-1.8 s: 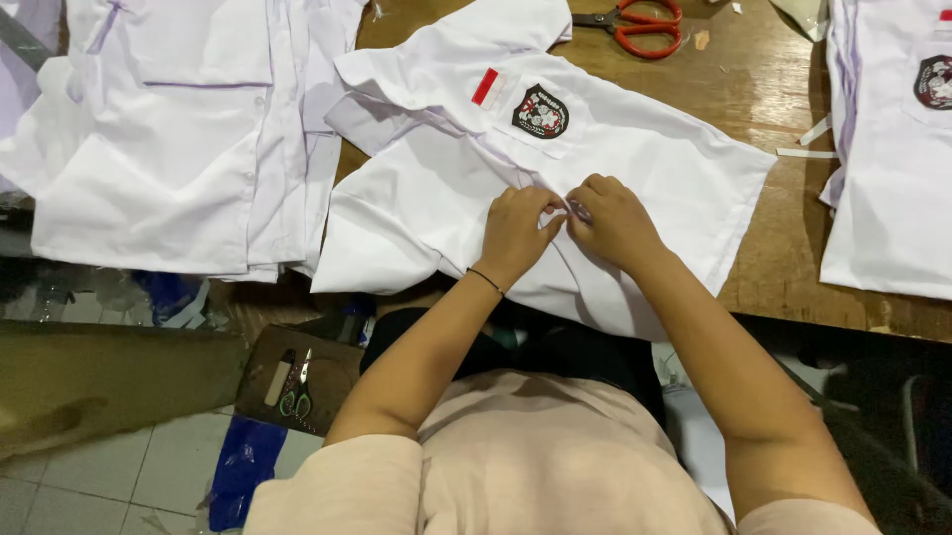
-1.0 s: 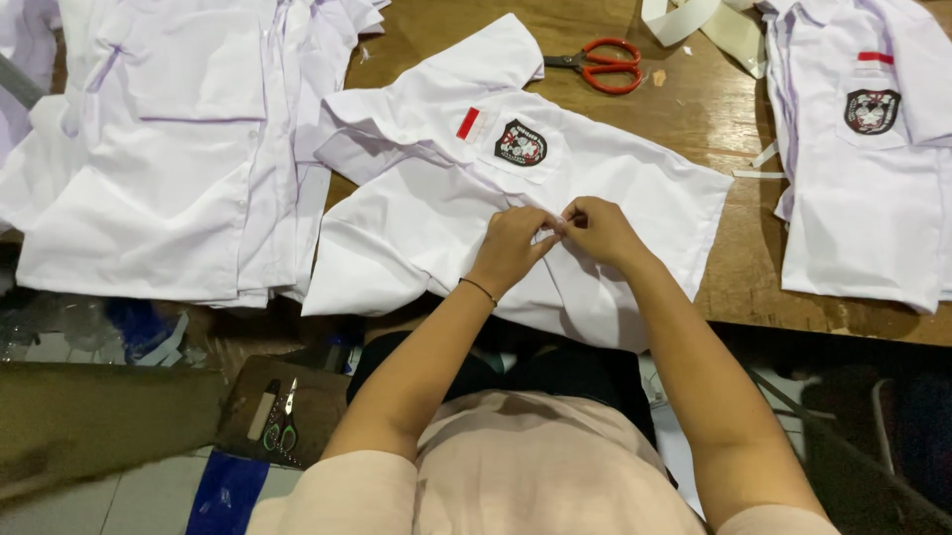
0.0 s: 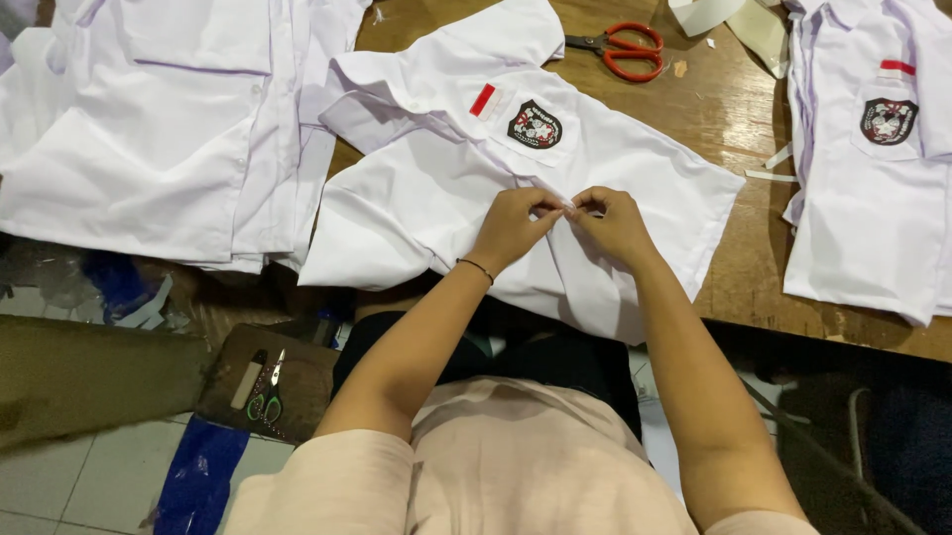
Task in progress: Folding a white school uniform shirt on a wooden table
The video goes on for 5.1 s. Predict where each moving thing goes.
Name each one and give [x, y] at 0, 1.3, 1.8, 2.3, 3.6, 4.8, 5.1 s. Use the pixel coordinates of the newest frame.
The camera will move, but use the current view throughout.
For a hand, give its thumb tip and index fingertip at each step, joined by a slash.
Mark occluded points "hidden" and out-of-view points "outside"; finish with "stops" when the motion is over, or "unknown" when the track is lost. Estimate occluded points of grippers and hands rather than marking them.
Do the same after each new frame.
left hand: [559, 214]/[561, 207] [560, 214]/[560, 184] [556, 211]/[551, 209] [556, 212]/[555, 211] [559, 218]/[563, 214] [607, 274]/[610, 256] [609, 265]/[609, 254]
right hand: [569, 213]/[568, 208] [566, 218]/[567, 207] [573, 210]/[569, 207] [570, 209]/[569, 212] [598, 253]/[602, 235] [618, 244]/[620, 247] [623, 248]/[625, 237]

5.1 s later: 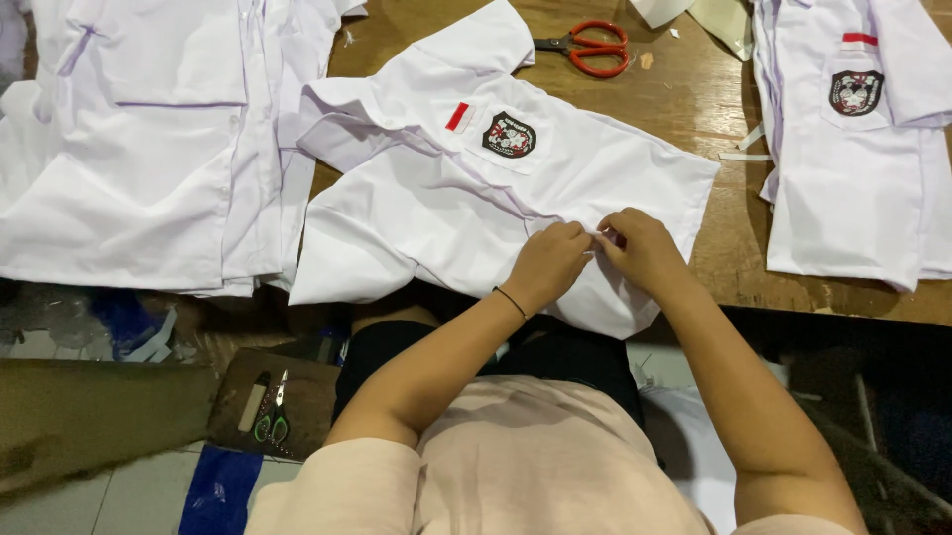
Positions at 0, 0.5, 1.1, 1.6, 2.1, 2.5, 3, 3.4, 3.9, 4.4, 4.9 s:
right hand: [600, 240]/[601, 228] [602, 246]/[598, 224] [601, 240]/[601, 241] [599, 245]/[601, 245] [596, 246]/[594, 247] [596, 245]/[594, 246] [604, 235]/[602, 241] stops

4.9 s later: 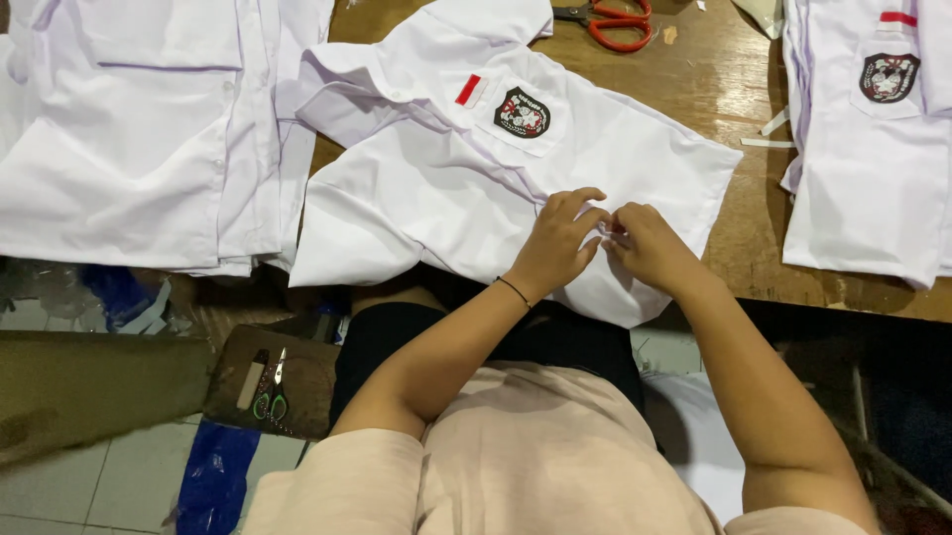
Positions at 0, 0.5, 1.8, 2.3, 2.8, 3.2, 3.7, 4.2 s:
left hand: [597, 238]/[607, 220] [601, 235]/[599, 230] [606, 238]/[602, 228] [608, 234]/[604, 228] [599, 231]/[605, 225] [604, 233]/[604, 230] [587, 241]/[594, 219] [340, 197]/[323, 185]
right hand: [610, 247]/[615, 232] [608, 238]/[613, 232] [615, 233]/[614, 228] [614, 236]/[620, 236] [608, 233]/[619, 241] [611, 233]/[619, 237] [616, 245]/[625, 231] [681, 217]/[692, 223]

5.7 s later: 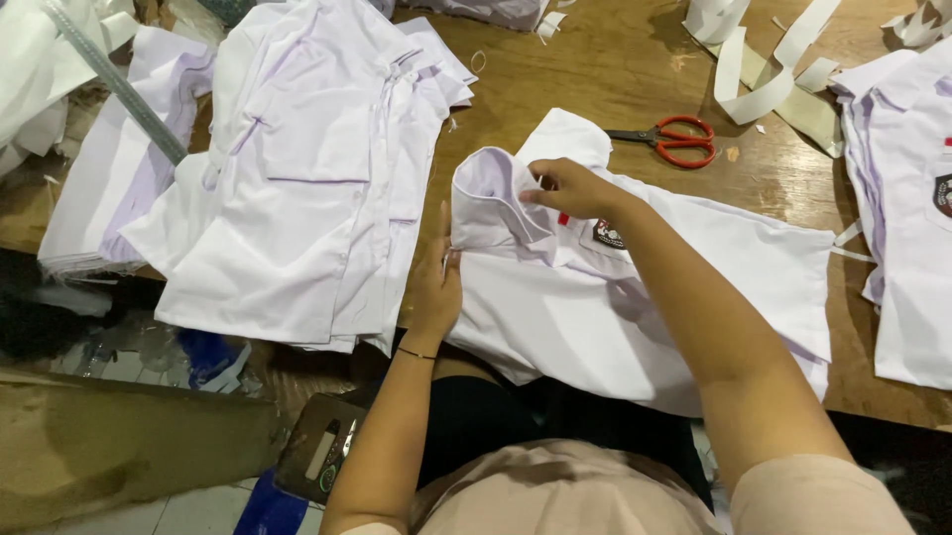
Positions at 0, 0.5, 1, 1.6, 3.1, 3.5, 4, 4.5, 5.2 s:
white school uniform shirt with badge: [617, 282] [642, 308] [617, 320] [626, 329] [588, 355] [590, 352] [592, 357] stops
left hand: [461, 245]/[462, 221] [534, 178]/[551, 171] [530, 209]/[530, 203] [553, 222]/[539, 233] [577, 259]/[582, 232] [618, 276]/[612, 264] [611, 260]/[591, 263] [582, 291]/[588, 232] [583, 280]/[602, 256]
right hand: [526, 194]/[535, 189] [705, 224]/[718, 212] [642, 243]/[634, 241] [689, 259]/[688, 254] [647, 271]/[657, 287] [648, 273]/[656, 275] [651, 276]/[651, 280] [628, 279]/[654, 278] [647, 283]/[652, 261]

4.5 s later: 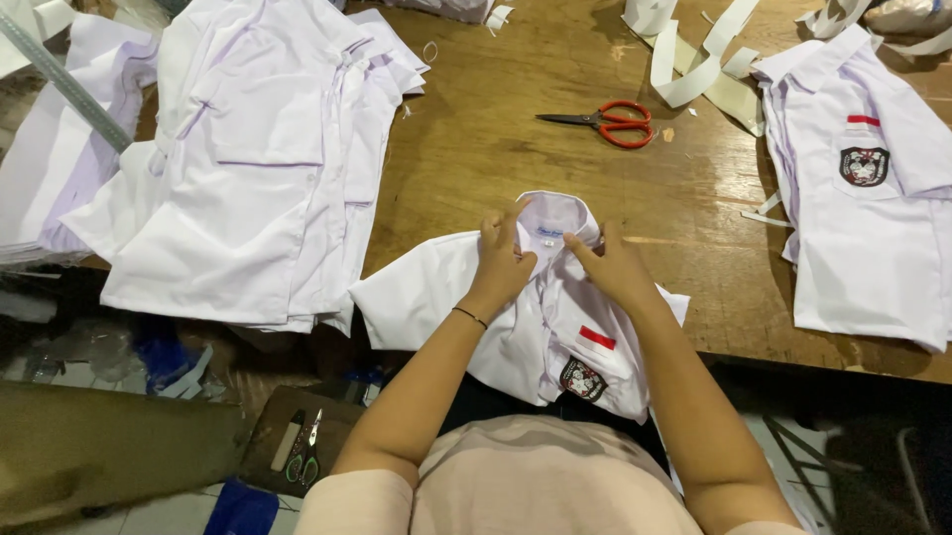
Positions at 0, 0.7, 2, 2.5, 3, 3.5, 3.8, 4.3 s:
white school uniform shirt with badge: [538, 317] [532, 320] [556, 319] stops
left hand: [527, 257]/[528, 200] [526, 245]/[540, 220] [569, 219]/[562, 224] [562, 210]/[560, 217] [559, 197]/[557, 201] [569, 226]/[552, 223] [566, 215]/[553, 215] [555, 215]/[555, 207]
right hand: [566, 240]/[592, 241] [585, 246]/[589, 225] [585, 238]/[578, 237] [589, 229]/[579, 240] [598, 240]/[588, 249] [606, 231]/[600, 231] [574, 260]/[609, 254] [591, 263]/[603, 266]

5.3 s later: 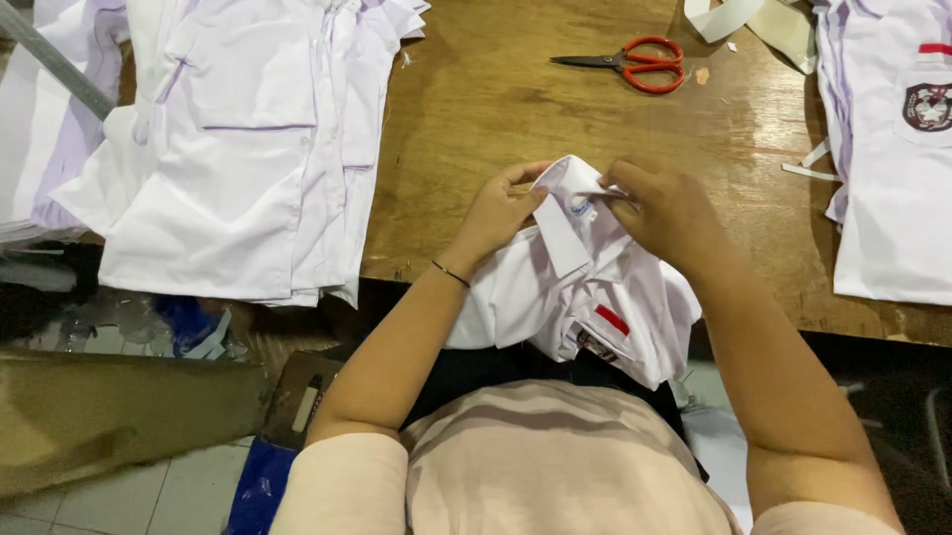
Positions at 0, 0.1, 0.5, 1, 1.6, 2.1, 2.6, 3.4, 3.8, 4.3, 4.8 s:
left hand: [548, 194]/[554, 167] [551, 207]/[553, 188] [537, 189]/[544, 186] [540, 186]/[557, 175] [542, 194]/[555, 181] [547, 204]/[559, 200] [547, 230]/[566, 218] [562, 204]/[545, 204] [549, 215]/[545, 207] [522, 166]/[525, 147] [541, 195]/[540, 184]
right hand: [606, 201]/[606, 182] [609, 192]/[610, 184] [621, 186]/[622, 180] [609, 187]/[613, 159] [584, 206]/[573, 173] [583, 190]/[585, 190] [591, 174]/[591, 167] [607, 237]/[602, 226] [611, 230]/[614, 224] [605, 222]/[608, 215] [600, 210]/[605, 200]

